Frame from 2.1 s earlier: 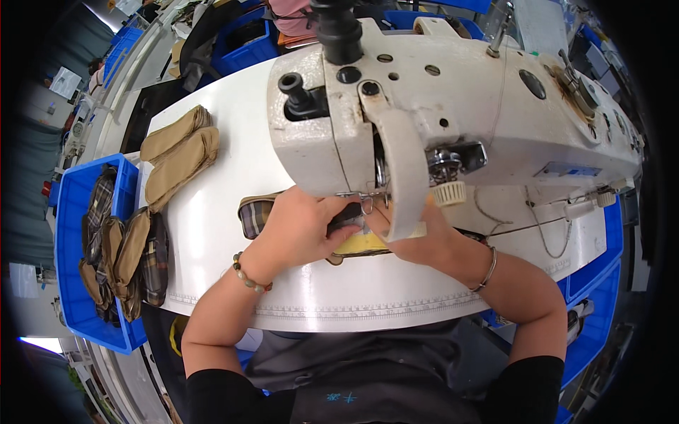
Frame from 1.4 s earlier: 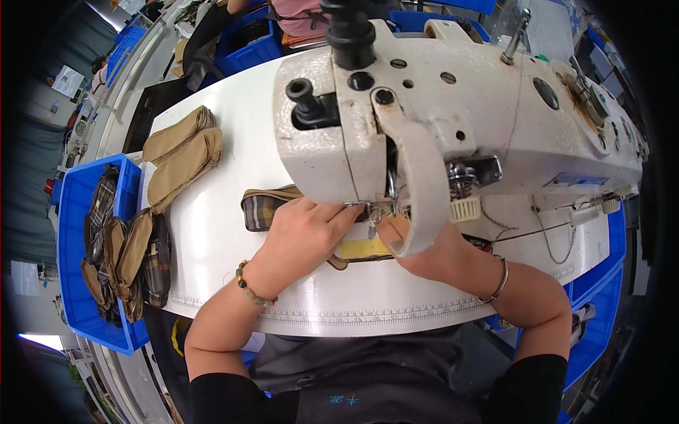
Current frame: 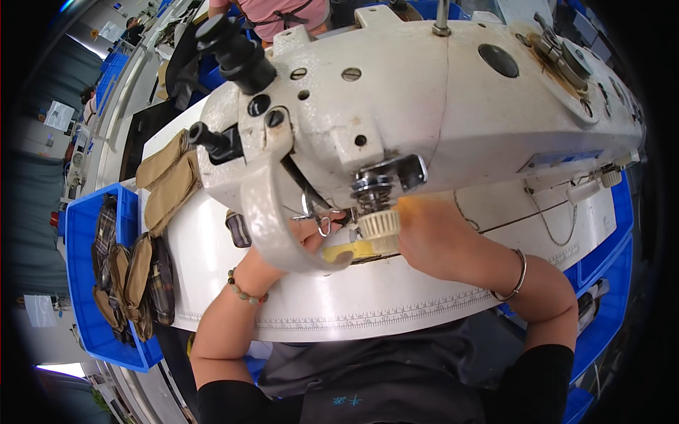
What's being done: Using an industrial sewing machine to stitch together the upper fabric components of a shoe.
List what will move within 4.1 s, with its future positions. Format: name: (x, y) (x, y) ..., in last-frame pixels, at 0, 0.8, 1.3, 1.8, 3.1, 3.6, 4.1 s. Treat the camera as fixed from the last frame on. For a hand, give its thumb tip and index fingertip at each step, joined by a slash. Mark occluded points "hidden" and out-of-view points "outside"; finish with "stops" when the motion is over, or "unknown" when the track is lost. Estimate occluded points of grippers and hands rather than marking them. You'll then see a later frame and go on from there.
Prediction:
left hand: (328, 233)/(323, 230) (325, 225)/(324, 222) (326, 226)/(332, 220) (334, 229)/(337, 216) (327, 222)/(331, 220) (327, 218)/(328, 210) (333, 217)/(333, 206)
right hand: (390, 235)/(390, 220) (382, 237)/(382, 219) (392, 230)/(397, 224) (397, 226)/(408, 231) (394, 234)/(397, 229) (397, 231)/(402, 231) (373, 224)/(377, 222)

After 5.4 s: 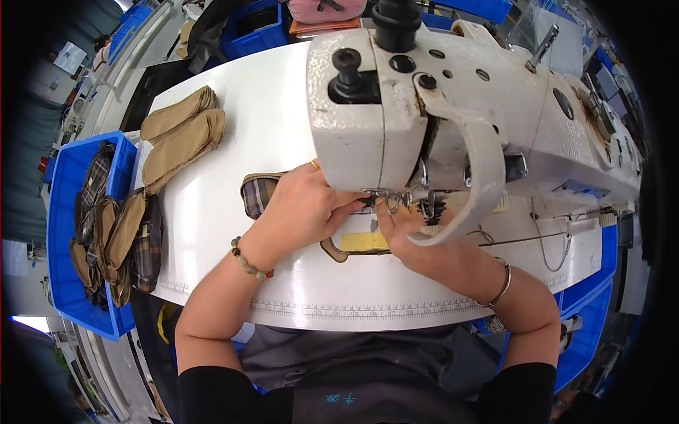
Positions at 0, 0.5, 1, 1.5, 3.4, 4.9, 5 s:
plaid fabric pouch with tan base: (304, 196) (304, 201) (301, 212) (325, 225) (567, 355) hidden hidden
left hand: (352, 211)/(359, 195) (353, 207)/(360, 195) (346, 205)/(348, 196) (343, 212)/(346, 208) (283, 277)/(281, 276) (202, 147)/(195, 146) (199, 150)/(191, 148)
right hand: (407, 223)/(397, 219) (406, 222)/(395, 212) (393, 253)/(388, 242) (391, 230)/(385, 225) (595, 359)/(592, 353) (419, 260)/(431, 224) (420, 256)/(432, 222)

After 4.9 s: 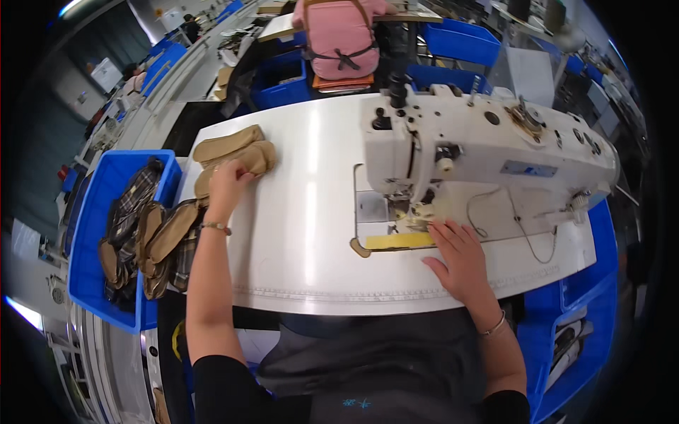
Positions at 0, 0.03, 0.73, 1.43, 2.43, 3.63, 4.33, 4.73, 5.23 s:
tan oval fabric panel: (233, 170) (230, 170) (346, 251) (350, 238) (356, 237) stops
dark plaid zippered fabric upper: (173, 231) (173, 231) (173, 231) (162, 231) (393, 309) (392, 317) (383, 331) (382, 325) (376, 329)
left hand: (250, 175)/(243, 173) (247, 176)/(240, 174) (351, 289)/(352, 256) (149, 228)/(148, 228) (336, 322)/(339, 326) (368, 314)/(371, 313) (332, 304)/(339, 324) (385, 336)/(388, 314) (387, 329)/(385, 328)
right hand: (427, 262)/(434, 232) (428, 259)/(435, 230) (490, 237)/(490, 224) (379, 283)/(389, 245) (424, 289)/(427, 276) (379, 354)/(370, 320) (388, 351)/(386, 337) (403, 313)/(403, 313) (394, 313)/(395, 318)

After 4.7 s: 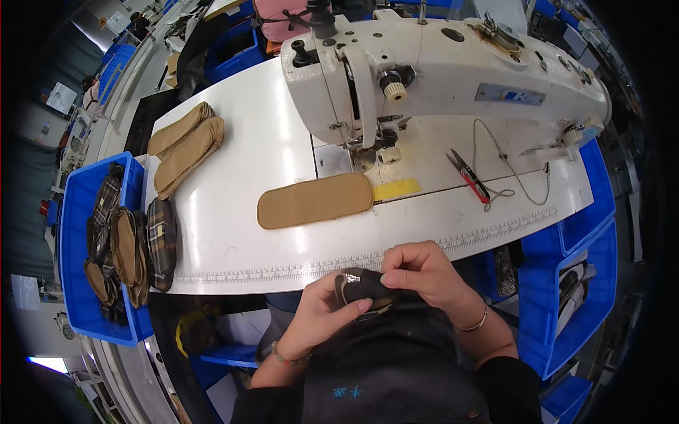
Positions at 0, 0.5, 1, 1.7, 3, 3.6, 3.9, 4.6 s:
tan oval fabric panel: (315, 201) (315, 201) (315, 201) (324, 176) (298, 195) stops
dark plaid zippered fabric upper: (363, 294) (357, 300) (349, 301) (309, 211) (300, 184) (299, 188) stops
left hand: (370, 304)/(370, 279) (371, 298)/(368, 296) (330, 292)/(345, 292) (329, 200)/(327, 188) (343, 171)/(335, 164) (342, 173)/(337, 165) (343, 177)/(337, 171) (345, 182)/(340, 171)
right hand: (384, 278)/(384, 278) (374, 279)/(376, 284) (368, 300)/(372, 301) (345, 242)/(336, 203) (367, 200)/(363, 193) (366, 201)/(357, 190) (368, 214)/(359, 200) (374, 219)/(367, 204)

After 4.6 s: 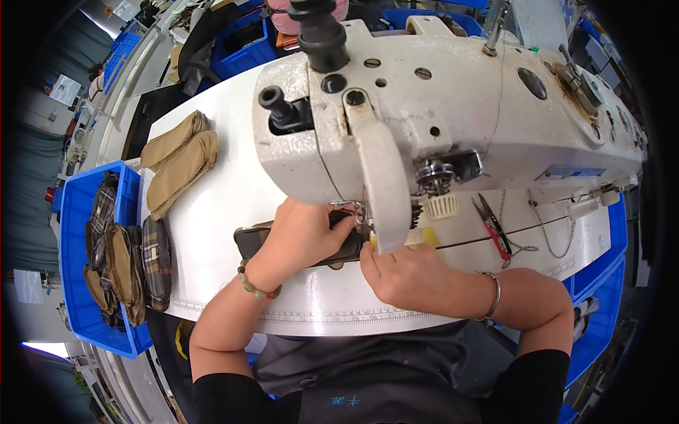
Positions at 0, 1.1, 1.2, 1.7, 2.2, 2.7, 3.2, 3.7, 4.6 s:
tan oval fabric panel: (299, 244) (304, 216) (305, 216) (302, 210) (299, 204) hidden hidden hidden (297, 218)
dark plaid zippered fabric upper: (299, 245) (304, 217) (304, 217) (300, 216) (301, 210) (299, 209) (299, 215) (297, 218) (294, 227)
left hand: (353, 221)/(348, 207) (354, 187)/(358, 160) (356, 184)/(359, 156) (322, 199)/(326, 176) (356, 209)/(349, 204) (349, 209)/(353, 197) (343, 221)/(345, 203) (327, 223)/(342, 206) (333, 212)/(333, 206)
right hand: (381, 266)/(375, 250) (400, 233)/(385, 225) (384, 241)/(379, 231) (384, 245)/(389, 243) (372, 219)/(374, 211) (380, 215)/(369, 200) (399, 239)/(383, 224) (384, 244)/(366, 222) (374, 250)/(377, 248)

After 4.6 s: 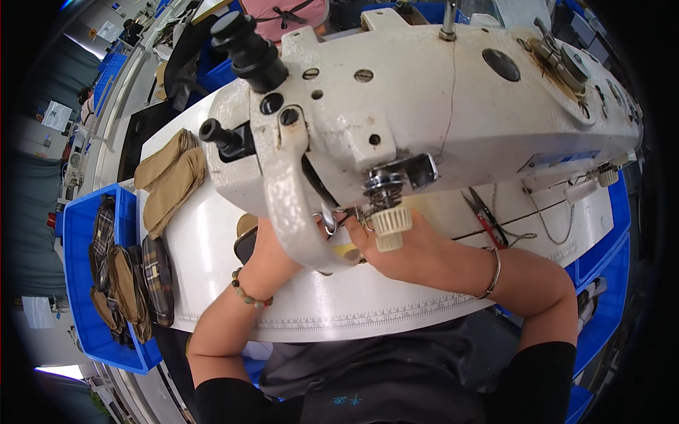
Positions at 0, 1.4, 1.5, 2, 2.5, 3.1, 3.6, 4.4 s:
tan oval fabric panel: (286, 226) hidden hidden hidden (293, 273) (320, 276) (324, 273) (335, 267)
dark plaid zippered fabric upper: (284, 235) (302, 257) (301, 258) (301, 258) (316, 273) (339, 269) (343, 270) (337, 269)
left hand: (322, 218)/(321, 211) (326, 209)/(321, 194) (325, 207)/(319, 189) (327, 213)/(315, 179) (328, 216)/(313, 177) (335, 216)/(328, 186) (339, 211)/(329, 192) (318, 223)/(314, 200)
right hand: (366, 251)/(370, 249) (357, 240)/(343, 221) (357, 241)/(343, 224) (359, 240)/(340, 221) (360, 241)/(363, 237) (371, 245)/(358, 233) (368, 253)/(354, 236) (371, 293)/(372, 266)

